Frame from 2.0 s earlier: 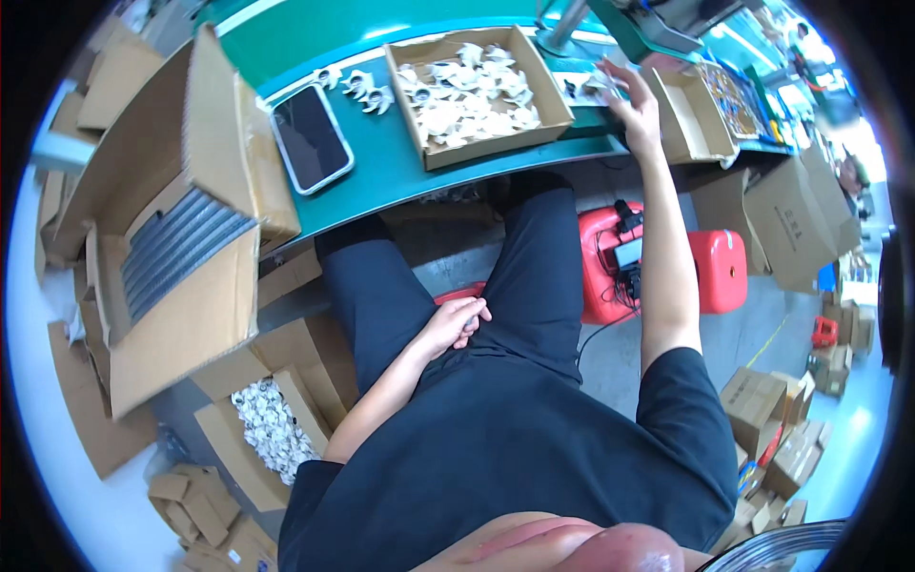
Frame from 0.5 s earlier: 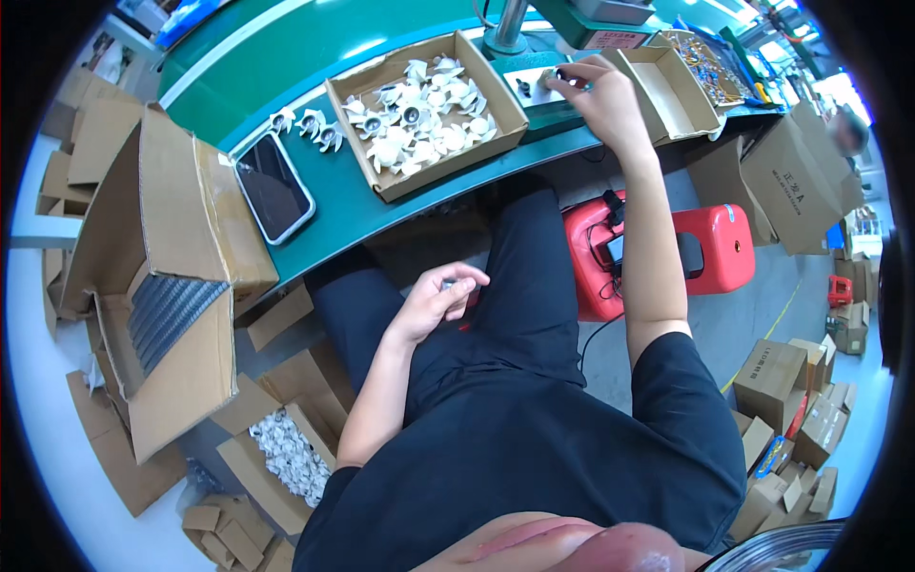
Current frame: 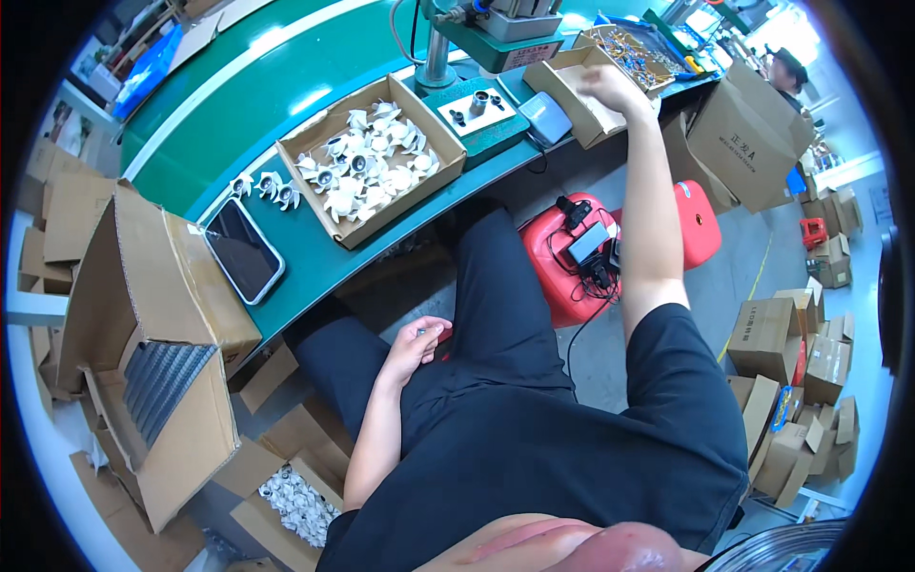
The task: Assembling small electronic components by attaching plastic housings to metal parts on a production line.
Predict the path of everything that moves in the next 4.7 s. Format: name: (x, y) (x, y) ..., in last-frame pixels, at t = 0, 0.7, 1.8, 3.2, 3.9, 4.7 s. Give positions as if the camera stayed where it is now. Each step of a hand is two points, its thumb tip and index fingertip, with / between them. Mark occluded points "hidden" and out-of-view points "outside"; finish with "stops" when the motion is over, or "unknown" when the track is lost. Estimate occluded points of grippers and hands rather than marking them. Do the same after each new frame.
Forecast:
white plastic fan impeller: (589, 79) (560, 74) (478, 99) (492, 95) (501, 91) hidden
left hand: (441, 327)/(449, 327) (448, 329)/(453, 328) (455, 330)/(460, 330) (446, 321)/(452, 324) (430, 318)/(429, 308) (424, 330)/(433, 316)
right hand: (572, 80)/(575, 74) (566, 75)/(558, 59) (485, 102)/(481, 93) (516, 68)/(511, 72) (481, 103)/(493, 85) (436, 321)/(421, 304)

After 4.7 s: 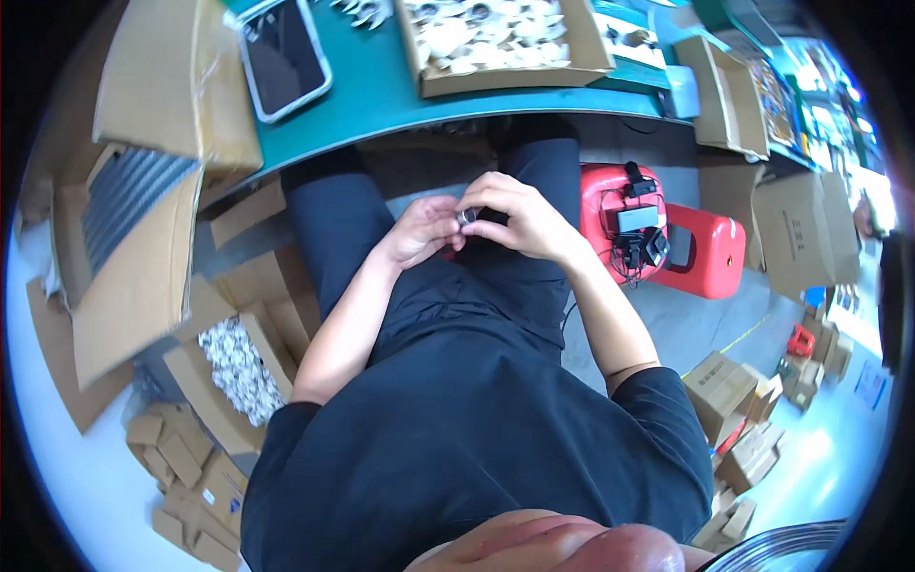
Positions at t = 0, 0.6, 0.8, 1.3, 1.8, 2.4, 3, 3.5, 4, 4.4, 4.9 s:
white plastic fan impeller: hidden hidden hidden (708, 76) (647, 33) (648, 39) (649, 39) (649, 38) (647, 37) (647, 37) (662, 44)
small metal ring: (467, 217) (648, 33) (639, 37) (639, 37) (639, 37) (639, 37) (639, 37) (639, 37) hidden hidden hidden
left hand: (455, 223)/(470, 212) (470, 217)/(478, 212) (466, 218)/(473, 213) (472, 218)/(476, 217) (476, 221)/(481, 220) (476, 223)/(480, 221) (477, 223)/(481, 220) (476, 221)/(481, 220) (476, 222)/(480, 221) (467, 214)/(471, 212) (462, 221)/(468, 208)
right hand: (480, 221)/(474, 196) (632, 29)/(644, 28) (672, 27)/(674, 31) (701, 78)/(707, 86) (663, 45)/(676, 37) (655, 49)/(659, 35) (657, 49)/(662, 36) (658, 45)/(657, 32) (674, 50)/(676, 36) (671, 29)/(665, 28) (644, 47)/(664, 33)

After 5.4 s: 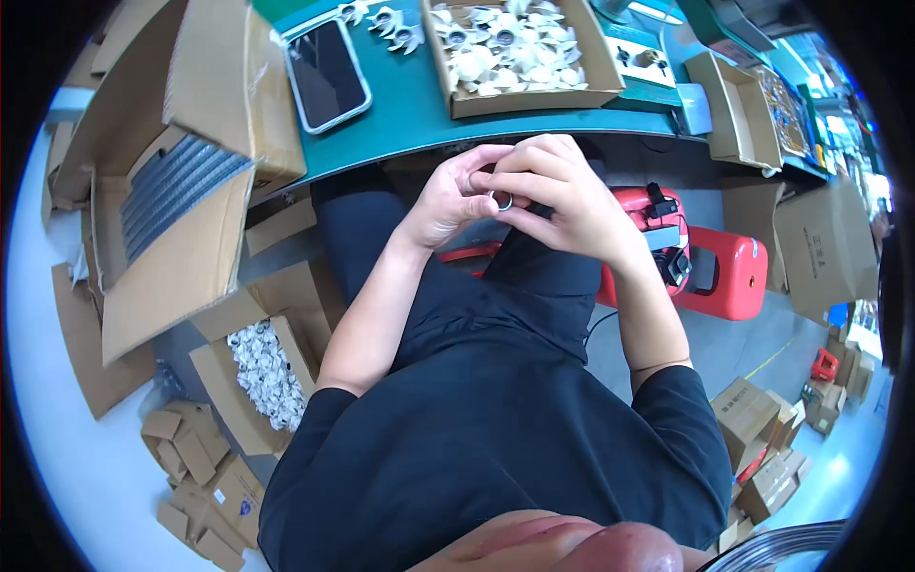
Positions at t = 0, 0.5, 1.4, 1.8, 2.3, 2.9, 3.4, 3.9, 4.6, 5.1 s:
white plastic fan impeller: hidden hidden hidden hidden (746, 74) (674, 58) (654, 53) stops
small metal ring: (502, 200) (633, 50) (650, 53) (650, 53) (650, 53) (650, 53) (650, 53) hidden hidden hidden
left hand: (493, 201)/(518, 150) (233, 303)/(727, 179) unknown
right hand: (516, 207)/(493, 175) (649, 60)/(660, 51) (716, 93)/(710, 77) (696, 59)/(688, 60) (748, 66)/(732, 62) (690, 48)/(673, 43) (668, 44)/(657, 50) (681, 53)/(665, 46) (728, 107)/(724, 108) (719, 122)/(707, 110)

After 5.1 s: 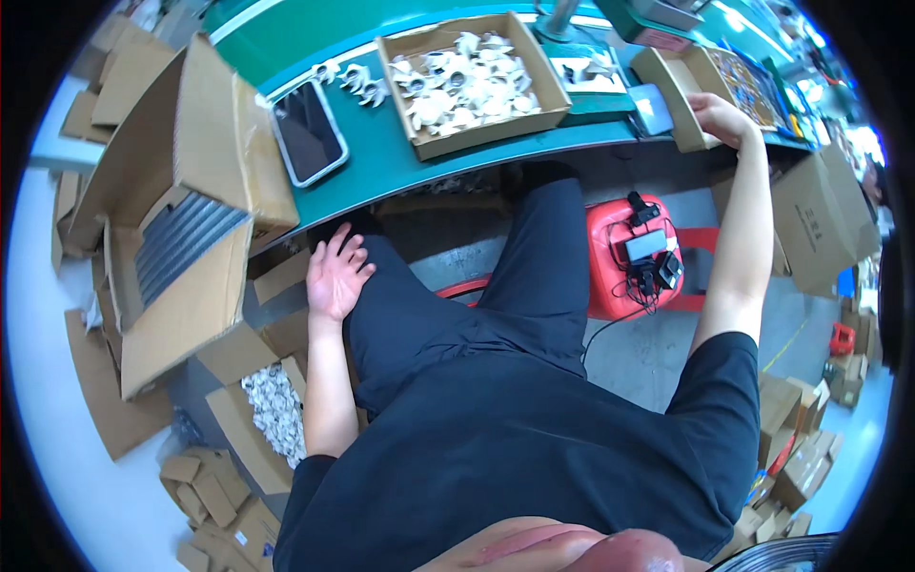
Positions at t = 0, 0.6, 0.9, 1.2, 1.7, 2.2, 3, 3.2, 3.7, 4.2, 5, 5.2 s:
white plastic fan impeller: (599, 66) (599, 66) (603, 68) (616, 63) hidden hidden (571, 67) (568, 77) (640, 164) (671, 152) (602, 68) (605, 65)
small metal ring: hidden hidden hidden hidden hidden (176, 202) hidden hidden hidden (585, 62) (592, 74) (592, 74)
left hand: (321, 245)/(348, 225) (238, 415)/(267, 359) (155, 191)/(154, 189) (173, 200)/(173, 193) (170, 202)/(173, 190) (174, 191)/(170, 190) (144, 203)/(148, 214) (131, 205)/(132, 203) (574, 105)/(568, 84) (593, 67)/(585, 52) (529, 271)/(532, 268) (512, 281)/(514, 278)
right hand: (685, 117)/(672, 109) (640, 66)/(634, 54) (612, 68)/(611, 51) (621, 69)/(630, 59) (547, 70)/(545, 47) (564, 79)/(557, 61) (589, 75)/(581, 36) (583, 88)/(569, 56) (640, 170)/(634, 147) (677, 150)/(669, 131) (604, 56)/(598, 61) (611, 56)/(606, 64)

